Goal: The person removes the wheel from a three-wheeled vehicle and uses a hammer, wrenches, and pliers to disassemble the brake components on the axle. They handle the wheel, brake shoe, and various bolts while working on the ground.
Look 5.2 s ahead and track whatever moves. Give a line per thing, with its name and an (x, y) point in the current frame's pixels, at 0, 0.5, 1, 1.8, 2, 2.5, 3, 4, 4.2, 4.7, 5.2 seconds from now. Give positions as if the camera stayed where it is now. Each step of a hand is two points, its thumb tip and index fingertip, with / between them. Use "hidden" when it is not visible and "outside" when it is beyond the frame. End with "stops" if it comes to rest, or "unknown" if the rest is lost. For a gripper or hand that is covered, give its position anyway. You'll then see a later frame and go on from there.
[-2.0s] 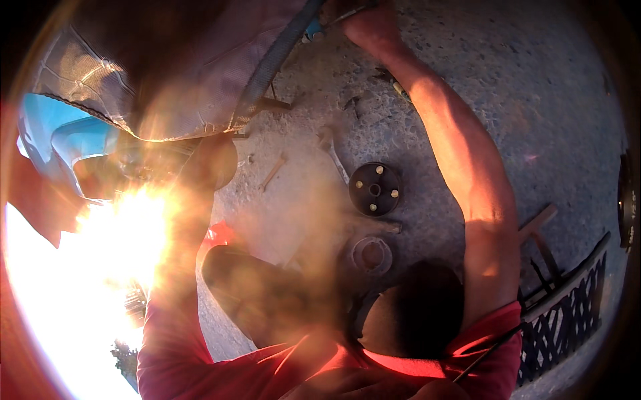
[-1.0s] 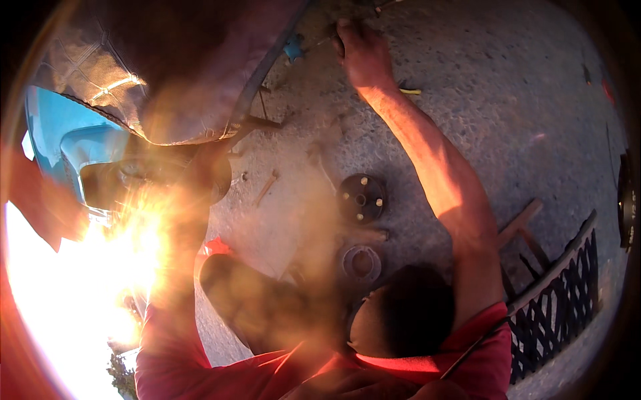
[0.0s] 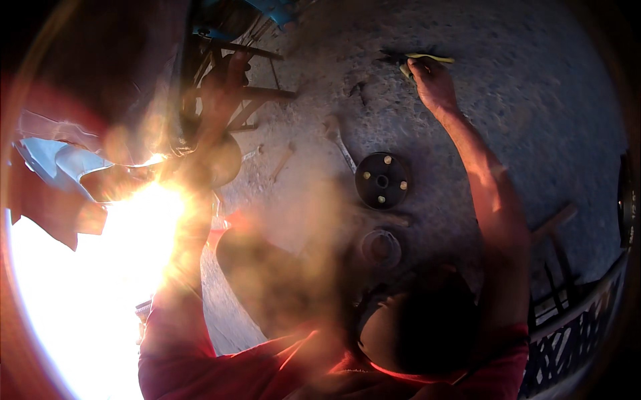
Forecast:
black wheel with tire: hidden hidden (174, 156) (174, 156) (174, 156) (174, 156) (174, 156) (174, 156) (174, 156) (182, 136) (188, 120)
left hand: (239, 52)/(246, 68) (236, 51)/(241, 55) (311, 27)/(324, 32) outside outside (329, 13)/(337, 12) (320, 121)/(322, 126) (239, 228)/(241, 221) (254, 234)/(255, 229) (263, 233)/(267, 226) (266, 227)/(271, 224)
right hand: (408, 60)/(409, 64) (451, 83)/(457, 83) (450, 87)/(458, 89) (449, 90)/(456, 91) (449, 91)/(456, 89) (451, 91)/(457, 90) (451, 92)/(458, 89) (374, 86)/(385, 84) (208, 140)/(220, 87) (211, 126)/(227, 80) (249, 139)/(277, 132)

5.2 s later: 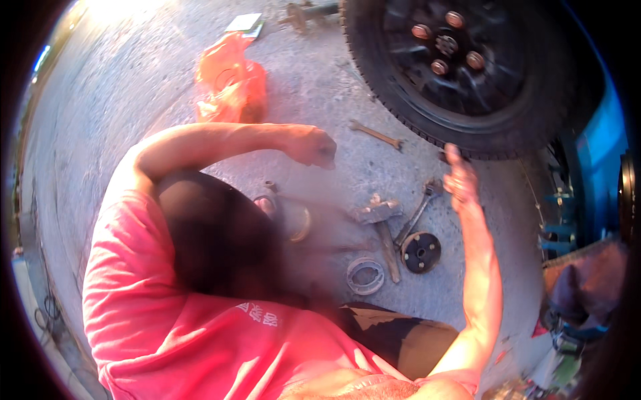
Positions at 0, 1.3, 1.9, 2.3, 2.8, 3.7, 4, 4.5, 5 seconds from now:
curved metal brake shoe: (301, 223) (301, 223) (301, 223) (301, 223) (309, 225) hidden hidden (339, 206) (359, 170)
black wheel with tire: (447, 43) (449, 50) (462, 124) (467, 135) (460, 111) (434, 50) stops
left hand: (330, 169)/(322, 162) (329, 176)/(319, 171) (331, 170)/(321, 165) (329, 168)/(319, 163) (304, 219)/(325, 213) (317, 224)/(323, 223) (315, 225)/(321, 224) (324, 206)/(323, 207) (349, 182)/(363, 187)
right hand: (450, 146)/(443, 159) (492, 142)/(503, 128) (489, 142)/(489, 142) (485, 146)/(483, 157) (488, 138)/(506, 141) (486, 145)/(486, 140) (486, 142)/(486, 140) (479, 139)/(479, 135) (384, 188)/(385, 175)

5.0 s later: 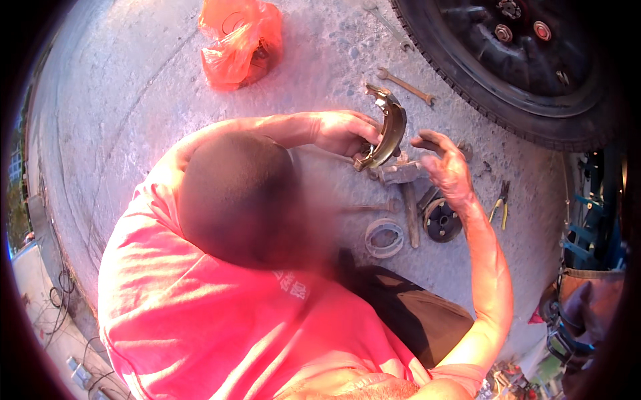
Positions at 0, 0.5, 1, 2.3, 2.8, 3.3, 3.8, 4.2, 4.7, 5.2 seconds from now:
curved metal brake shoe: (392, 126) (410, 145) (392, 152) (370, 64) stops
red plastic bag with parts box: (240, 42) (240, 42) (240, 42) (238, 31) (246, 45) (263, 57) (255, 56) (253, 56) (257, 58) (261, 49)
small metal bolt: hidden hidden hidden hidden hidden hidden hidden (397, 167) (418, 158) (397, 156)
left hand: (381, 138)/(396, 146) (391, 143)/(393, 157) (395, 157)/(404, 151) (268, 47)/(255, 42) (284, 85)/(293, 69) (309, 133)/(319, 116) (270, 56)/(267, 56) (258, 51)/(264, 35) (267, 58)/(269, 41) (323, 96)/(328, 104)
right hand: (421, 152)/(420, 134) (411, 151)/(406, 137) (391, 162)/(398, 161) (403, 162)/(402, 159) (403, 161)/(401, 160) (405, 162)/(405, 162) (407, 163)/(405, 162) (416, 169)/(405, 157) (424, 153)/(410, 144) (391, 159)/(385, 151)

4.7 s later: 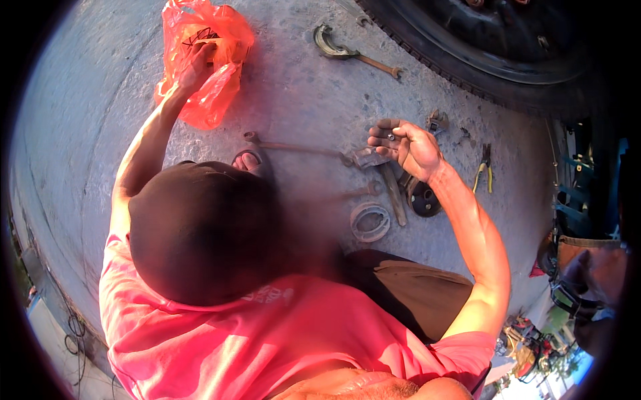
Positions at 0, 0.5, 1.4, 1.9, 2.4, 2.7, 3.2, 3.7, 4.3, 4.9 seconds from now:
red plastic bag with parts box: (205, 62) (202, 56) (204, 59) (206, 55) (208, 53) (209, 50) (206, 47) (207, 52) (205, 40) (205, 40)
small metal bolt: (391, 137) (368, 139) (412, 143) hidden hidden hidden hidden hidden hidden hidden
left hand: (215, 60)/(215, 42) (277, 92)/(285, 98) (184, 46)/(190, 47) (194, 65)/(198, 61) (196, 74)/(202, 70) (197, 77)/(202, 71) (234, 77)/(253, 91) (179, 40)/(190, 43) (258, 29)/(263, 27) (489, 207)/(490, 188)
right hand: (396, 131)/(380, 124) (361, 144)/(355, 135) (405, 144)/(406, 141) (387, 107)/(392, 99) (373, 80)/(379, 70) (366, 81)/(371, 77) (249, 116)/(247, 99) (268, 125)/(267, 114) (290, 119)/(288, 111) (377, 185)/(369, 173)

